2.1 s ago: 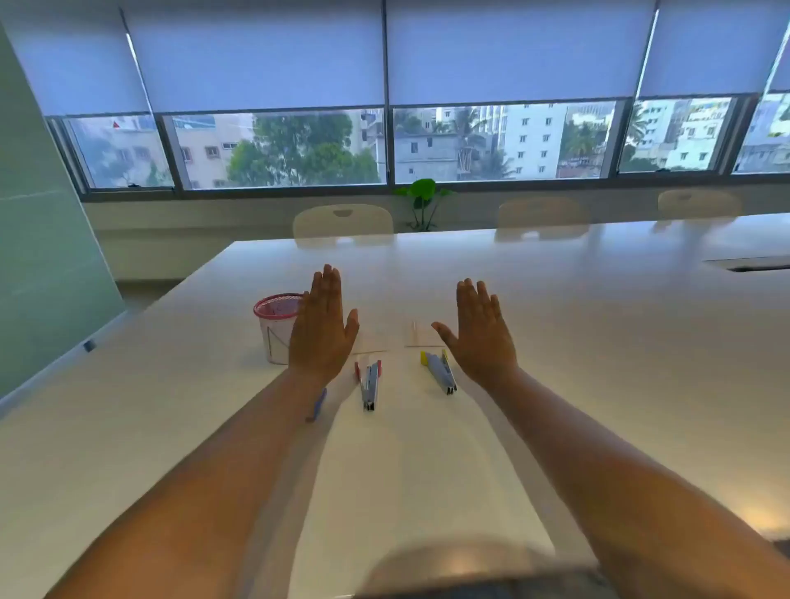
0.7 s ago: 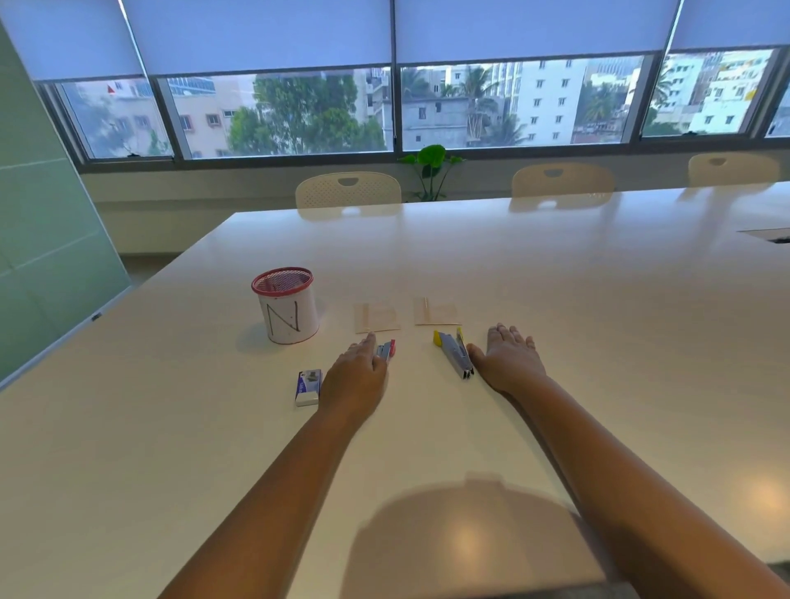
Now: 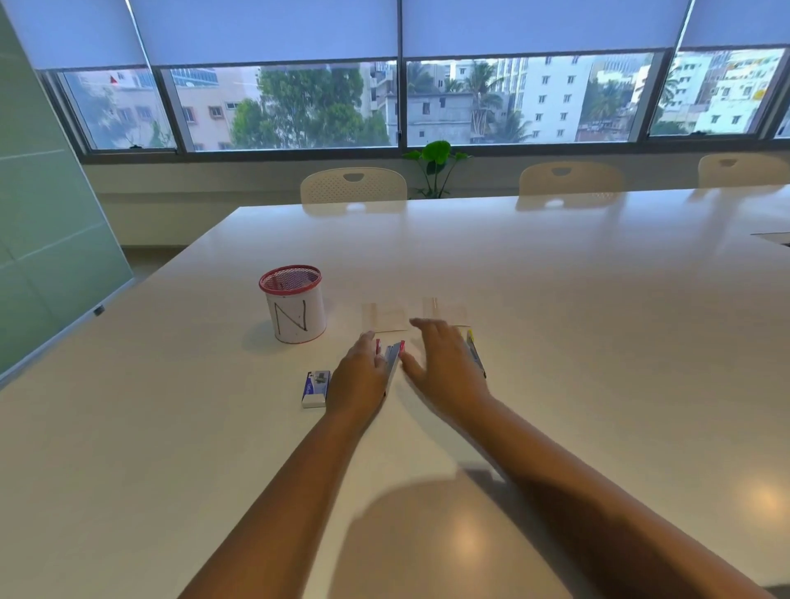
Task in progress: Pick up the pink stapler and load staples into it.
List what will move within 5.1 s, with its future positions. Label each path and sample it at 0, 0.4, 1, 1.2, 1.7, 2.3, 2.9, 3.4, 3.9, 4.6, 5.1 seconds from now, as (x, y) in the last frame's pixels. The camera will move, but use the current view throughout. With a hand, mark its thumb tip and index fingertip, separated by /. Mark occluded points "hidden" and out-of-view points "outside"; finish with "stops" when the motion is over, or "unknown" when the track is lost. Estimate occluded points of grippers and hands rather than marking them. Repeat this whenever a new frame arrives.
pink stapler: (391, 363) (392, 351) (393, 339) (390, 337) (388, 337) (382, 356) (391, 374) (398, 387) (399, 391) stops
left hand: (386, 350)/(371, 330) (381, 350)/(370, 349) (389, 332)/(375, 317) (389, 331)/(380, 321) (393, 335)/(379, 327) (370, 331)/(364, 319) (374, 344)/(358, 323) (373, 337)/(372, 323) (376, 343)/(378, 331) (381, 346)/(382, 338) (373, 348)/(373, 339)
right hand: (400, 349)/(412, 315) (392, 351)/(405, 325) (390, 340)/(414, 297) (388, 340)/(413, 294) (380, 343)/(394, 290) (387, 353)/(395, 337) (374, 350)/(366, 358) (403, 351)/(385, 318) (399, 352)/(382, 329) (381, 364)/(381, 357) (387, 378)/(381, 360)

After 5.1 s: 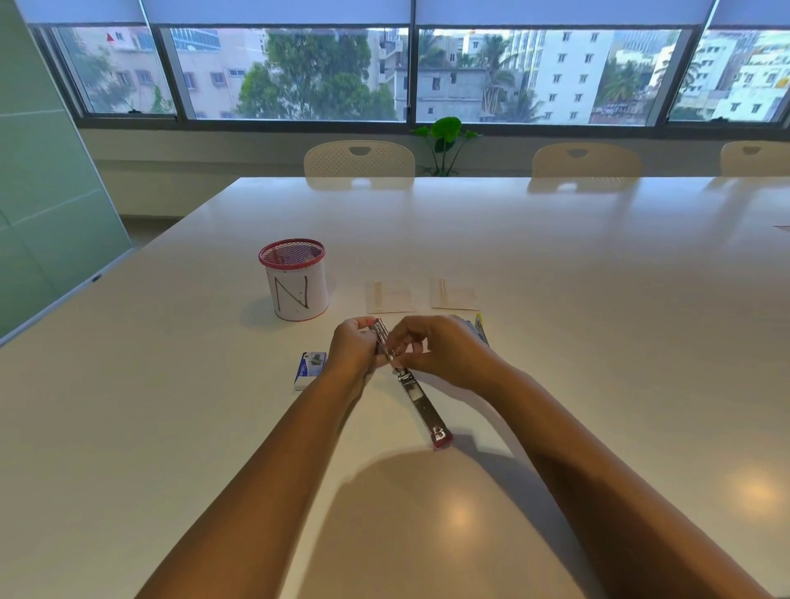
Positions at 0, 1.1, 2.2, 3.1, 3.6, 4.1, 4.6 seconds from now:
pink stapler: (409, 382) (393, 336) stops
blue and white staple box: (310, 369) (311, 377) (360, 330) (365, 327) (359, 327) (359, 318) (371, 323)
left hand: (377, 330)/(377, 320) (339, 352)/(304, 349) (351, 295)/(343, 306) (352, 294)/(343, 300) (341, 302)/(340, 309) (334, 290)/(332, 297) (354, 289)/(353, 292)
right hand: (392, 361)/(386, 342) (406, 353)/(396, 338) (370, 342)/(365, 325) (379, 339)/(375, 330) (392, 318)/(392, 323) (385, 320)/(369, 322) (380, 323)/(374, 326)

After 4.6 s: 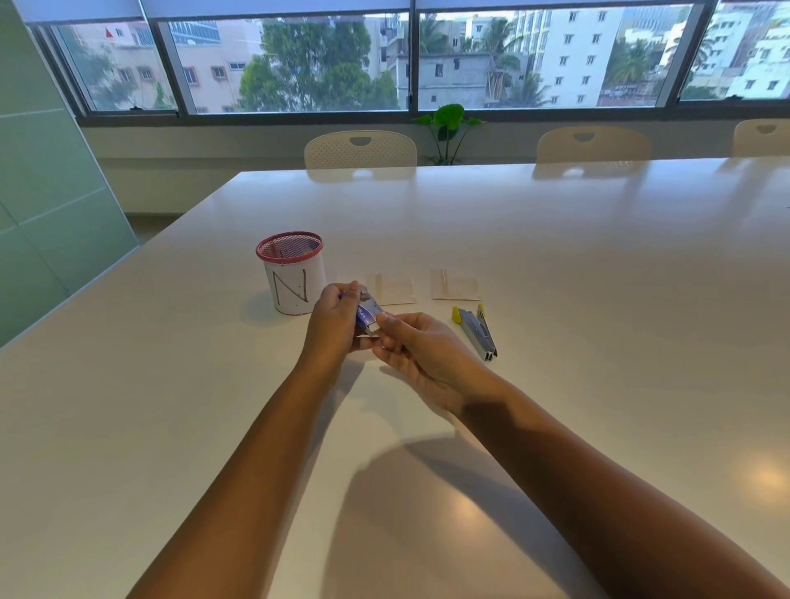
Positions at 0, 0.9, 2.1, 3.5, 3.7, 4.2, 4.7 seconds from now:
pink stapler: (387, 328) (387, 328) (385, 352) (386, 356) (384, 359) (383, 363) (382, 355)
blue and white staple box: (368, 315) hidden (319, 346) stops
left hand: (351, 281)/(352, 284) (322, 318)/(303, 320) (393, 324)/(427, 342) (395, 330)/(414, 370) (396, 331)/(419, 365) (402, 335)/(430, 370) (395, 330)/(436, 353)
right hand: (378, 316)/(373, 318) (409, 328)/(417, 308) (441, 305)/(433, 295) (410, 319)/(409, 296) (409, 320)/(405, 296) (411, 329)/(403, 300) (439, 310)/(402, 322)

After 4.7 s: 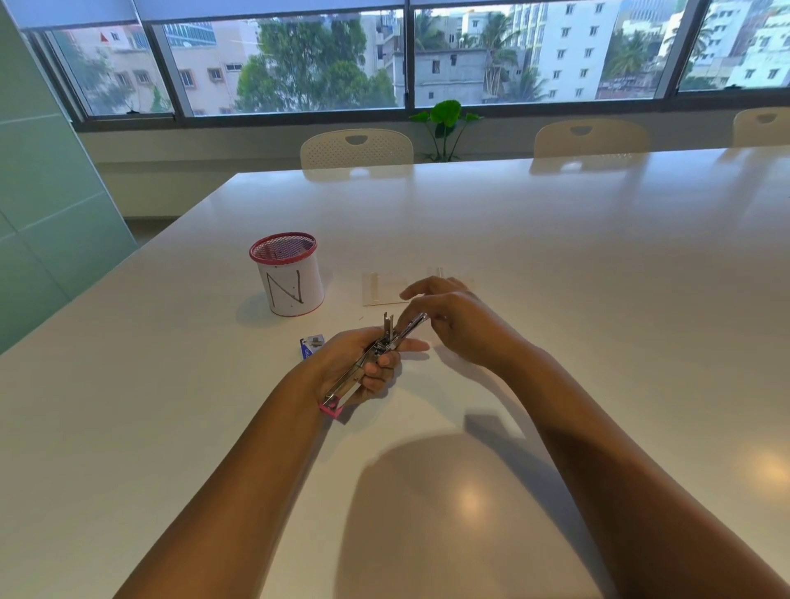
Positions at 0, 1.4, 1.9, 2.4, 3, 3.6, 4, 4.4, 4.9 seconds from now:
pink stapler: (372, 357) (362, 344) (357, 343) (372, 360) (371, 358) (375, 361) (382, 367) (378, 359) (382, 319)
left hand: (390, 330)/(431, 352) (370, 318)/(390, 322) (369, 314)/(375, 335) (394, 311)/(399, 340) (381, 321)/(389, 331) (381, 317)/(387, 335) (393, 324)/(400, 334) (388, 324)/(413, 332) (376, 306)/(399, 308)
right hand: (434, 309)/(397, 322) (418, 293)/(416, 280) (399, 348)/(374, 295) (417, 330)/(383, 304) (395, 329)/(377, 286) (388, 316)/(382, 306) (400, 313)/(402, 314) (411, 312)/(416, 283) (362, 348)/(397, 264)

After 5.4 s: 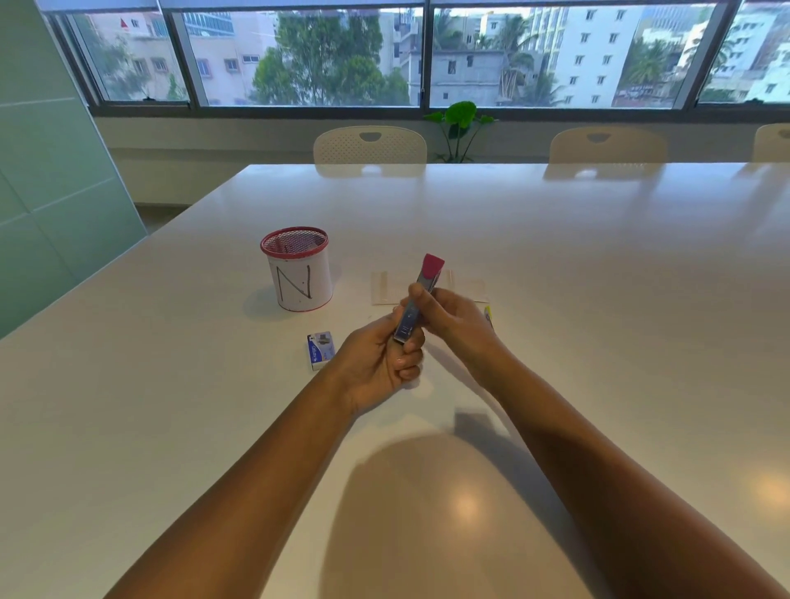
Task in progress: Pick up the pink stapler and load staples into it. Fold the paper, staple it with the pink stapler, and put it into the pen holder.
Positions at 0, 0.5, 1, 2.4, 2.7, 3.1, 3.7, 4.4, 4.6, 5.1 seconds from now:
pink stapler: (417, 300) (428, 324) (433, 330) (413, 360) stops
beige paper slip: (391, 288) (391, 288) (391, 288) (395, 287) (394, 294) (401, 272) (401, 288) (389, 294) (387, 285) (394, 294)
left hand: (401, 305)/(433, 319) (329, 289)/(321, 277) (340, 302)/(330, 290) (355, 295)/(345, 281) (348, 295)/(342, 282) (344, 288)/(344, 279) (371, 295)/(378, 307) (382, 295)/(389, 292) (384, 294)/(391, 287) (381, 295)/(387, 295)
right hand: (408, 286)/(400, 299) (408, 302)/(422, 333) (411, 311)/(435, 335) (413, 300)/(402, 276) (411, 296)/(406, 282) (413, 272)/(413, 270) (445, 275)/(437, 261) (407, 331)/(392, 282) (403, 328)/(388, 282) (410, 302)/(419, 251)

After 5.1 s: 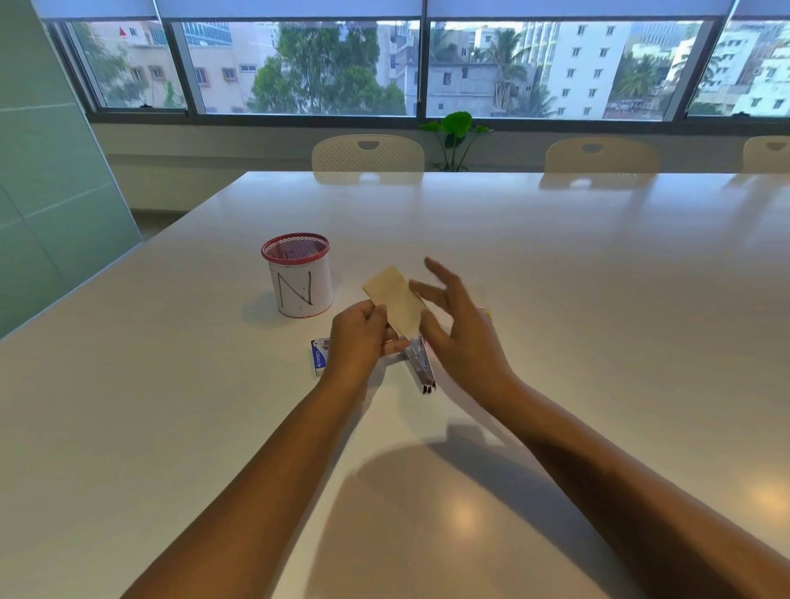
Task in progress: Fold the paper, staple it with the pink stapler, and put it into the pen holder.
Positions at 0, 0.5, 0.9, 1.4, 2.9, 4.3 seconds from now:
pink stapler: (420, 366) (420, 366) (420, 366) (420, 366) (423, 324) (426, 308)
beige paper slip: (396, 300) (432, 324) (420, 313) (416, 308) (372, 297) (388, 301)
left hand: (384, 301)/(390, 302) (412, 314)/(420, 315) (403, 305)/(413, 302) (392, 299)/(403, 289) (352, 290)/(350, 288) (395, 292)/(393, 293)
right hand: (413, 308)/(423, 257) (441, 288)/(434, 295) (438, 288)/(425, 289) (425, 304)/(422, 307) (424, 319)/(417, 309) (423, 301)/(437, 297)

